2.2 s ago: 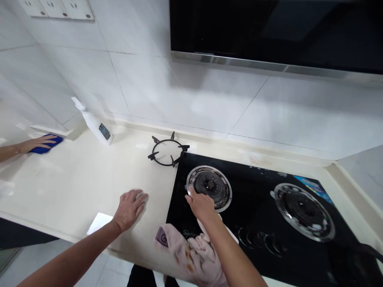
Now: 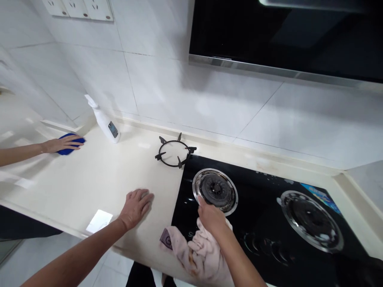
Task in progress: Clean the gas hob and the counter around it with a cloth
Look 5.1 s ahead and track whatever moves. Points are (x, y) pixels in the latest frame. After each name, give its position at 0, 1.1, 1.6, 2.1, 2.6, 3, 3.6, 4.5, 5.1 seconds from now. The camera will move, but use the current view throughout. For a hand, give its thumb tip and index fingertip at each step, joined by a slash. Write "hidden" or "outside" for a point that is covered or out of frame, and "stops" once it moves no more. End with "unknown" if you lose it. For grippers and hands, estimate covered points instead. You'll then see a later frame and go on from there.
pink stained cloth: (200, 254) (208, 262) (216, 254) (214, 251) (217, 249) (214, 250) (219, 243) (220, 239) (215, 246)
right hand: (202, 206)/(200, 198) (228, 224)/(224, 210) (240, 205)/(232, 195) (233, 218)/(230, 206) (234, 202)/(229, 192) (238, 206)/(230, 195) (238, 195)/(229, 186) (238, 193)/(228, 184) (238, 202)/(230, 193)

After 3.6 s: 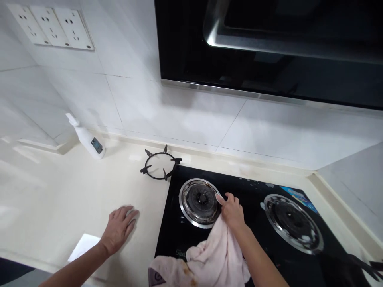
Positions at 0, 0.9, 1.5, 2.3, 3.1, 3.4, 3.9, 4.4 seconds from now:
pink stained cloth: (209, 259) (210, 254) (205, 263) (206, 265) (192, 277) (191, 272) (184, 278) (191, 274)
right hand: (225, 205)/(216, 196) (225, 202)/(215, 194) (224, 212)/(218, 203) (233, 225)/(228, 215) (215, 235)/(211, 230) (199, 219)/(197, 208) (190, 233)/(193, 220) (206, 229)/(206, 219)

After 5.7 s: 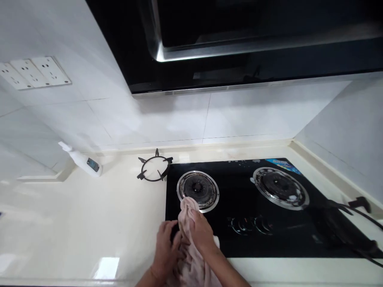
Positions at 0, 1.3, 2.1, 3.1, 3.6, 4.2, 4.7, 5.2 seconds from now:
pink stained cloth: (191, 251) (165, 227) (170, 209) (168, 206) (168, 206) (166, 208) (165, 208) (164, 214)
left hand: (176, 234)/(177, 222) (178, 190)/(179, 187) (197, 172)/(196, 172) (187, 173)/(187, 171) (184, 184)/(185, 179) (182, 185)/(183, 181) (187, 177)/(191, 173) (177, 189)/(181, 183)
right hand: (192, 219)/(188, 210) (218, 207)/(218, 201) stops

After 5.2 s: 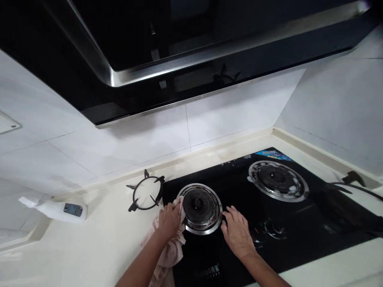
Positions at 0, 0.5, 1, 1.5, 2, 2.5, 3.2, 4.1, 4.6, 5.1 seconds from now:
pink stained cloth: (169, 249) (170, 243) (169, 256) (173, 251) (179, 250) (169, 266) (173, 276) (185, 276) (180, 283) (185, 280)
left hand: (176, 213)/(180, 203) (180, 202)/(183, 195) (186, 229)/(183, 215) (181, 214)/(183, 201) (180, 210)/(181, 198) (193, 245)/(194, 228) (211, 276)/(215, 253) (162, 251)/(164, 239) (164, 252)/(165, 239) (164, 253)/(163, 237)
right hand: (225, 222)/(222, 214) (226, 222)/(223, 214) (225, 222)/(223, 214) (226, 222)/(223, 214) (226, 223)/(223, 215) (216, 233)/(209, 223) (213, 231)/(214, 221) (212, 237)/(210, 225) (185, 239)/(181, 223) (205, 235)/(207, 227)

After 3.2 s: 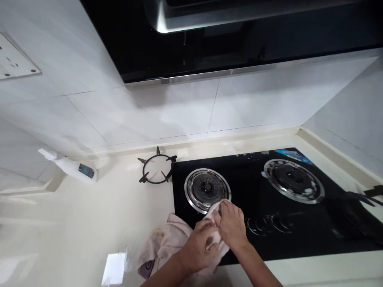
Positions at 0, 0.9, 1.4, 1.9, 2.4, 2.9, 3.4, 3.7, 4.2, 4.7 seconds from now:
pink stained cloth: (177, 242) (187, 244) (182, 248) (187, 246) (188, 247) (196, 245) (199, 244) (196, 245) (218, 249) (223, 244)
left hand: (214, 247)/(222, 230) (168, 220)/(171, 211) (170, 221)/(171, 211) (170, 222)/(169, 209) (169, 220)/(170, 210) (169, 220)/(170, 210) (169, 220)/(169, 210) (169, 220)/(169, 210) (206, 258)/(205, 243) (180, 236)/(182, 222)
right hand: (219, 212)/(220, 204) (217, 217)/(216, 206) (190, 214)/(187, 200) (211, 214)/(213, 208) (207, 214)/(200, 207) (216, 213)/(212, 211) (227, 209)/(225, 207) (214, 215)/(212, 212) (227, 198)/(225, 199) (222, 181)/(220, 182)

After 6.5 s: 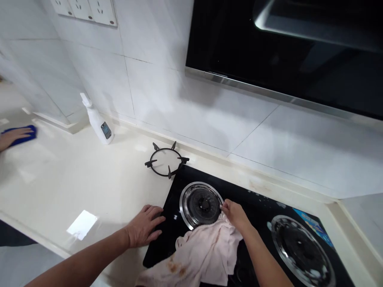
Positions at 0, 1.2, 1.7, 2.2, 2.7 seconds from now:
pink stained cloth: (200, 255) (192, 262) (183, 271) (171, 275) (171, 269)
right hand: (223, 204)/(225, 209) (217, 225)/(215, 232) (205, 226)/(201, 231) (187, 260)/(186, 242) (190, 246)/(191, 233)

